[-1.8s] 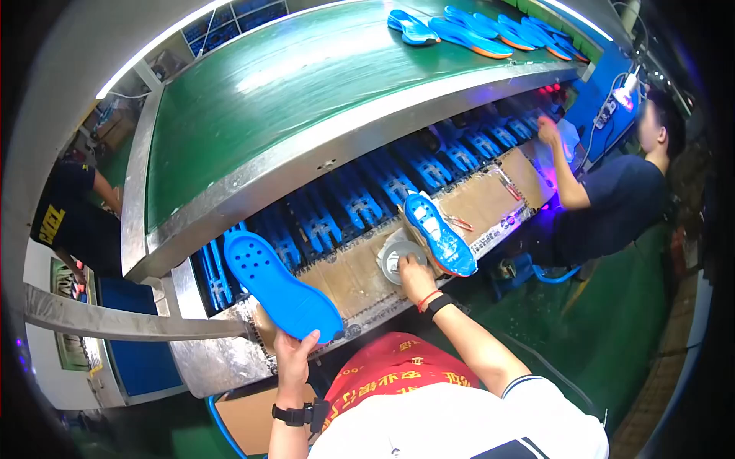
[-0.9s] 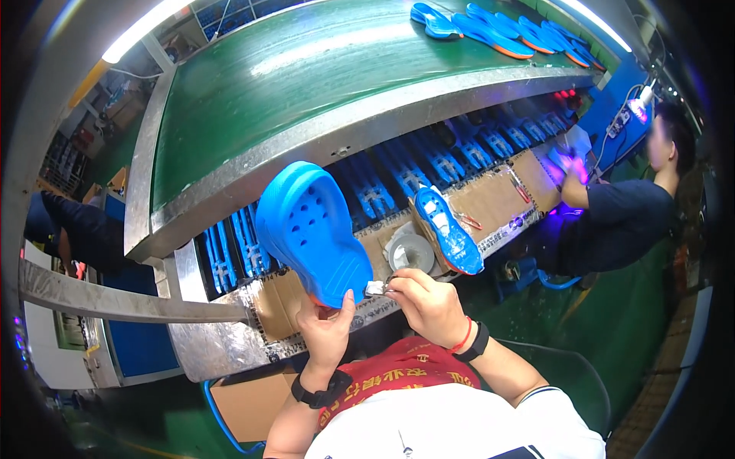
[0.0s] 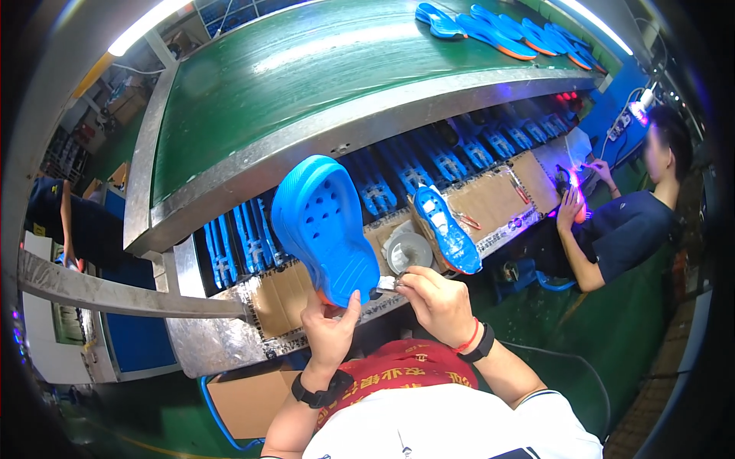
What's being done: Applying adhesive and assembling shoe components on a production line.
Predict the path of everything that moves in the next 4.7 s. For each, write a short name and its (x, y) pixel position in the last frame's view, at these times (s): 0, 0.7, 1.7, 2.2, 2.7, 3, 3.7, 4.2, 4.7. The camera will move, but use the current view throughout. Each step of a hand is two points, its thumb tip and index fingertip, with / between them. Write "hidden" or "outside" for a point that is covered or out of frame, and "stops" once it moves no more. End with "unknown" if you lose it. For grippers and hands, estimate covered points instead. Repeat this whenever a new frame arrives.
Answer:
blue and orange shoe sole: (326, 235) (424, 160) (463, 39) stops
small glue brush: (388, 283) (486, 251) (523, 242) (515, 236) (491, 242) (482, 259) (449, 282) (412, 299) (404, 286)
left hand: (356, 293)/(341, 281) (424, 235)/(388, 189) (463, 89)/(452, 79) (412, 265)/(413, 267) (427, 267)/(427, 283) (452, 275)/(448, 269) (450, 305)/(446, 286) (412, 308)/(400, 293) (404, 295)/(391, 281)
right hand: (403, 290)/(405, 280) (497, 260)/(500, 257) (529, 250)/(528, 244) (523, 241)/(524, 239) (502, 244)/(502, 241) (493, 259)/(491, 257) (464, 296)/(456, 292) (467, 227)/(469, 225) (471, 224)/(473, 223)

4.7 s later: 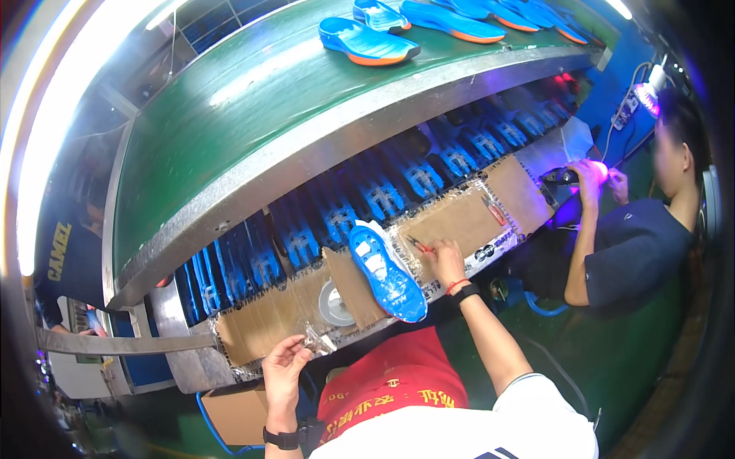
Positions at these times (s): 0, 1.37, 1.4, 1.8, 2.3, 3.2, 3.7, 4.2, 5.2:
small glue brush: (315, 342) (277, 332) (275, 332) (262, 336) (256, 342) (248, 351) (252, 347) (254, 345) (256, 340)
red-handled snips: (420, 246) (309, 338) (306, 339) (286, 343) (278, 344) (376, 137) (400, 169) (406, 146) (413, 114)
left hand: (312, 352)/(303, 336) (269, 344)/(264, 331) (267, 344)/(263, 331) (253, 346)/(248, 335) (249, 353)/(244, 342) (240, 359)/(236, 353) (242, 355)/(239, 350) (246, 352)/(243, 346) (248, 349)/(246, 342)
right hand: (427, 255)/(430, 253) (320, 344)/(323, 343) (318, 344)/(322, 343) (299, 349)/(306, 347) (289, 348)/(296, 348) (396, 156)/(398, 131) (424, 174)/(418, 152) (428, 158)/(423, 135) (417, 120)/(420, 148)

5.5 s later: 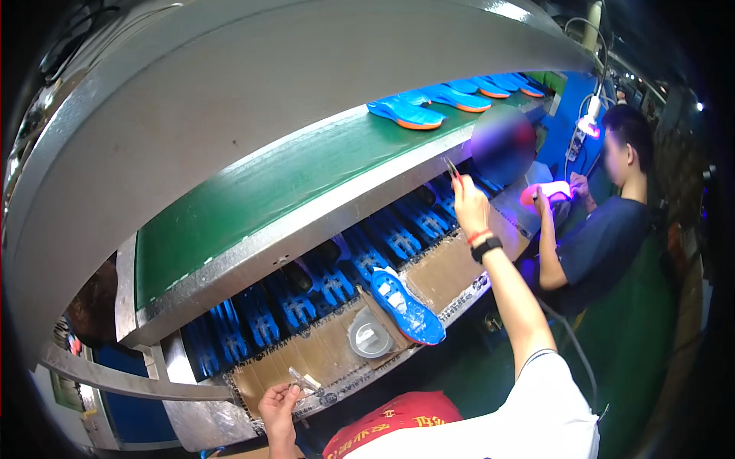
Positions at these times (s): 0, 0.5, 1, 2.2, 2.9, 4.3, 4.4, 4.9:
small glue brush: (303, 381) (299, 378) (302, 369) (291, 373) (297, 371) (288, 378) stops
red-handled snips: (452, 171) (454, 165) (440, 165) (427, 170) (435, 174) (425, 184) (454, 226) (436, 196)
right hand: (452, 182)/(455, 188) (454, 182)/(454, 178) (438, 163)/(436, 181) (426, 171)/(427, 190) (433, 179)/(440, 195) (439, 200)/(441, 201) (445, 225)/(451, 228) (437, 209)/(437, 224)

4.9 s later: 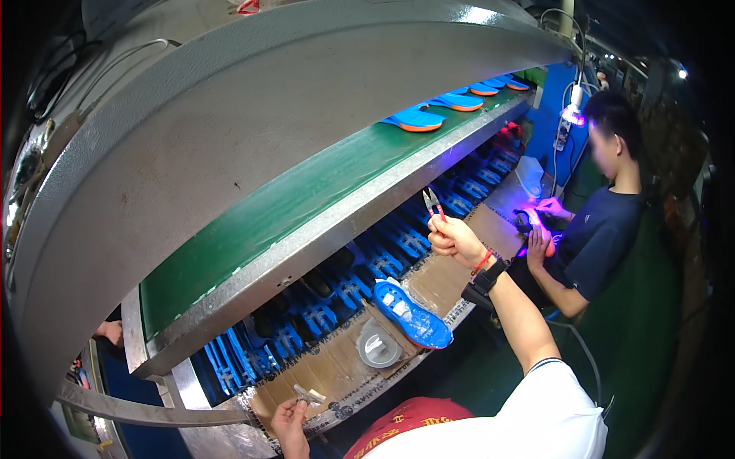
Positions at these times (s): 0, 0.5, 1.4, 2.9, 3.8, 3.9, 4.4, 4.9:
red-handled snips: (433, 204) (421, 176) (349, 385) (332, 387) (330, 388) (330, 390) (319, 386) (318, 391)
left hand: (300, 401)/(299, 396) (298, 404)/(296, 399) (297, 394)/(287, 385) (294, 402)/(284, 394) (295, 406)/(284, 396) (295, 406)/(282, 397) (299, 411)/(288, 400) (299, 413)/(289, 403)
right hand: (434, 217)/(436, 231) (425, 186)/(432, 187) (351, 393)/(354, 400) (331, 392)/(337, 401) (329, 396)/(339, 403) (328, 396)/(339, 403) (321, 395)/(333, 402) (320, 398)/(336, 400)

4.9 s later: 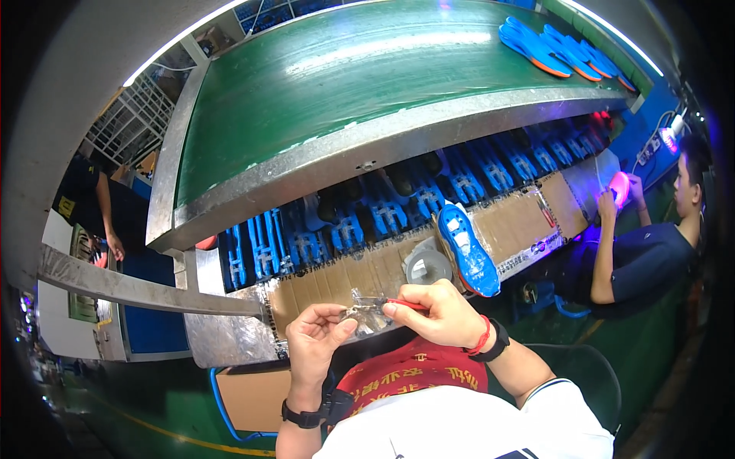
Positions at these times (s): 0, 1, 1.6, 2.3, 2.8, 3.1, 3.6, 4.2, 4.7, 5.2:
small glue brush: (359, 310) (356, 309) (350, 308) (353, 316) (347, 311) (344, 309) (337, 303) stops
red-handled snips: (387, 301) (390, 307) (389, 296) (392, 293) (379, 291) (385, 291) (376, 282) (366, 295) (364, 293) (360, 297)
left hand: (352, 323)/(342, 308) (350, 321)/(340, 310) (353, 322)/(337, 311) (345, 330)/(333, 303) (341, 326)/(332, 305) (341, 324)/(329, 301) (333, 316)/(323, 294) unknown
right hand: (389, 311)/(402, 316) (387, 315)/(404, 321) (392, 308)/(407, 316) (398, 299)/(414, 304) (393, 291)/(401, 279) (392, 306)/(396, 284) (385, 300)/(389, 272) (373, 303)/(386, 286) (375, 302)/(387, 285) (373, 304)/(374, 290)

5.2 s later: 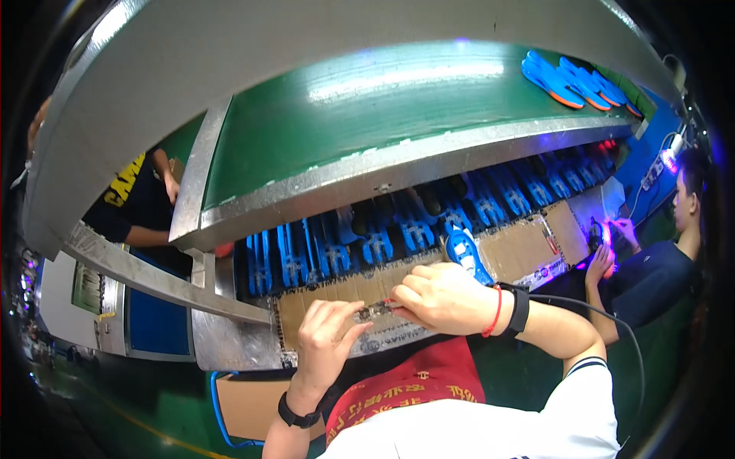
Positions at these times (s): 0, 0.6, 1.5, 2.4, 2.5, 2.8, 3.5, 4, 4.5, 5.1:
small glue brush: (367, 312) (364, 312) (355, 321) (351, 328) (351, 328) (349, 328) (349, 329) (348, 330) (345, 331) (342, 333)
red-handled snips: (392, 304) (394, 298) (385, 304) (379, 306) (378, 308) (378, 310) (377, 312) (375, 312) stops
left hand: (366, 327)/(359, 305) (361, 325)/(354, 306) (354, 332)/(347, 315) (355, 339)/(347, 322) (354, 339)/(346, 324) (353, 338)/(345, 322) (352, 339)/(343, 323) (348, 341)/(340, 325) stops
right hand: (404, 311)/(405, 298) (402, 306)/(410, 291) (403, 311)/(400, 292) (394, 316)/(399, 298) (393, 318)/(397, 300) (392, 319)/(397, 300) (390, 322)/(397, 303) (387, 322)/(395, 304) (385, 323)/(393, 305) (381, 323)/(391, 307)

